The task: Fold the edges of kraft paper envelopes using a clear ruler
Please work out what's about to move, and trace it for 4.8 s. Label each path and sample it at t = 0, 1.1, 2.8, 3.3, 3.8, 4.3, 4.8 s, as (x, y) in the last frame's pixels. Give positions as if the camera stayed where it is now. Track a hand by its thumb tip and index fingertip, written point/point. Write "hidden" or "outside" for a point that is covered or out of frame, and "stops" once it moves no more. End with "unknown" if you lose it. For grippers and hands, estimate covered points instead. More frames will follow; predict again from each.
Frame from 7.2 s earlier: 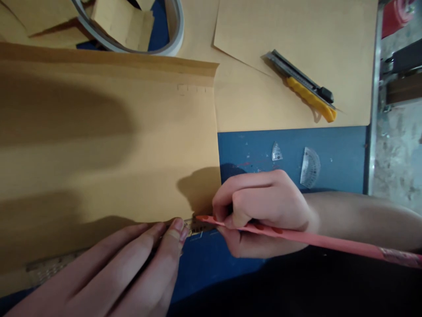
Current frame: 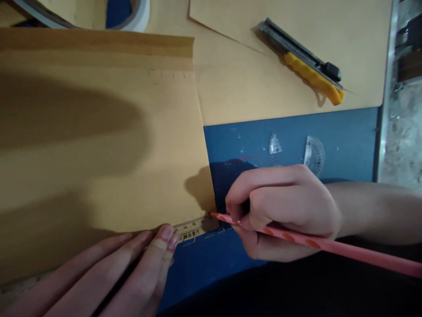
kraft paper envelope: (92, 145) (92, 145) (92, 145) (92, 145) (92, 145) (92, 145) (98, 202)
clear ruler: hidden hidden hidden hidden hidden outside (258, 254)
pink pencil: (330, 247) (330, 243) (330, 242) (329, 239) hidden outside outside
right hand: (231, 218)/(268, 244) (232, 216)/(266, 237) (236, 217)/(263, 240) (237, 215)/(267, 240) (246, 233)/(250, 260) outside (313, 272)/(309, 285)

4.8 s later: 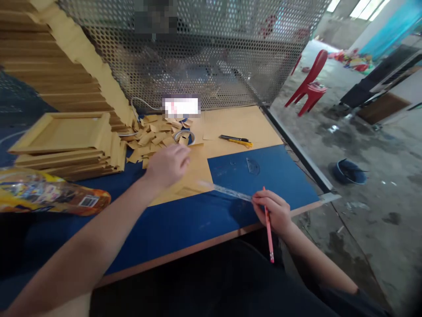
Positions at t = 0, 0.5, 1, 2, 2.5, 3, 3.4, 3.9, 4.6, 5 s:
kraft paper envelope: (181, 179) (189, 187) (191, 199) (186, 204) stops
clear ruler: (228, 192) (247, 175) (209, 180) (209, 183) (211, 184) (212, 191) stops
pink pencil: (268, 225) (284, 224) (229, 219) (221, 227) (225, 224) (239, 163) (218, 147) (221, 145) stops
small clear protractor fragment: (233, 163) (233, 163) (233, 163) (233, 163) (233, 163) (228, 162) (223, 162) (217, 161) (207, 162) (210, 164)
left hand: (190, 163)/(192, 158) (183, 156)/(185, 154) (185, 169)/(189, 165) (191, 166)/(191, 165) (203, 170)/(199, 162) (203, 173)/(202, 163) (202, 174)/(202, 164) (203, 174)/(202, 164) (204, 175)/(203, 167) (211, 190)/(206, 170)
right hand: (254, 201)/(252, 205) (264, 195)/(261, 193) (224, 197)/(218, 193) (220, 208)/(213, 201) (214, 210)/(214, 200) (237, 156)/(234, 161) (231, 137)/(228, 139) (220, 164)/(218, 163) (208, 171)/(205, 162) (209, 170)/(206, 165)

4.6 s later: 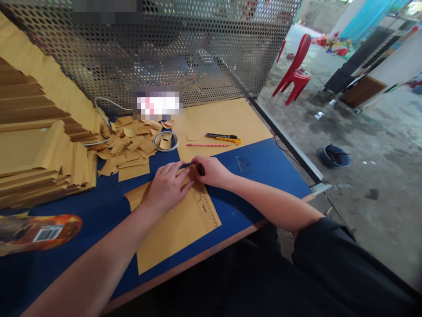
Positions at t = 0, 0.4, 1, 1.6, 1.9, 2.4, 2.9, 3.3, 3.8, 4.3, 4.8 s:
clear plastic protractor: (243, 165) (243, 165) (243, 165) (245, 162) (239, 162) (207, 164) (203, 165) (203, 167) (203, 171) stops
small clear protractor fragment: (194, 166) (197, 167) (200, 167) hidden hidden hidden hidden hidden (239, 161) stops
left hand: (192, 180)/(191, 170) (201, 195)/(194, 174) (205, 207)/(193, 174) (206, 206)/(193, 173) (206, 206)/(193, 173) (207, 213)/(196, 173) stops
right hand: (196, 175)/(191, 166) (197, 174)/(193, 169) (202, 169)/(197, 169) (242, 168)/(246, 160) (237, 163)/(237, 156) (206, 165)/(204, 159) (202, 167)/(200, 162) (202, 170)/(199, 164) (198, 189)/(196, 164) stops

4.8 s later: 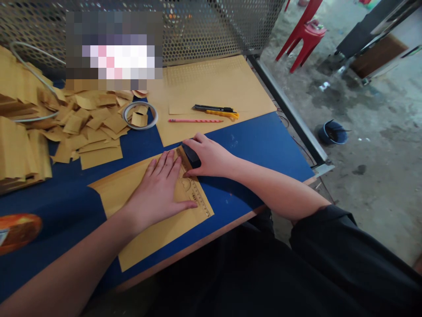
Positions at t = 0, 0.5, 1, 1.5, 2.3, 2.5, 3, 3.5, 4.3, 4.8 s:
clear plastic protractor: (189, 154) (189, 155) (189, 155) (189, 153) (182, 149) hidden hidden hidden hidden hidden
right hand: (186, 175)/(182, 144) (186, 175)/(182, 144) (187, 175)/(181, 145) (190, 150)/(183, 146) (184, 148)/(181, 143) (181, 150)/(180, 147) (181, 159)/(183, 154) (194, 178)/(191, 169) (217, 219)/(210, 211) (198, 187)/(193, 179)

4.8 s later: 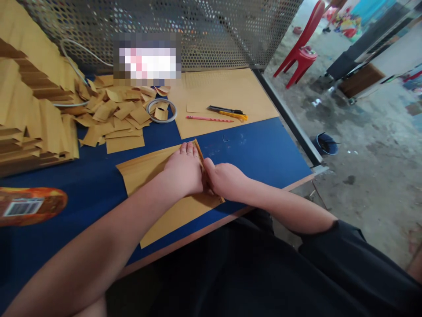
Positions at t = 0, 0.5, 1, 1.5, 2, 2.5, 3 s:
clear ruler: (204, 173) (206, 175) (207, 176) (203, 171) (194, 181) (192, 187) (221, 165)
left hand: (207, 186)/(194, 146) (211, 194)/(200, 152) (211, 193)/(198, 149) (208, 186)/(193, 145) (195, 199)/(188, 152) unknown
right hand: (211, 177)/(205, 170) (191, 144)/(192, 141) (199, 159)/(198, 151) (219, 194)/(215, 189) (253, 160)/(249, 153) (209, 235)/(200, 221) (238, 195)/(229, 182)

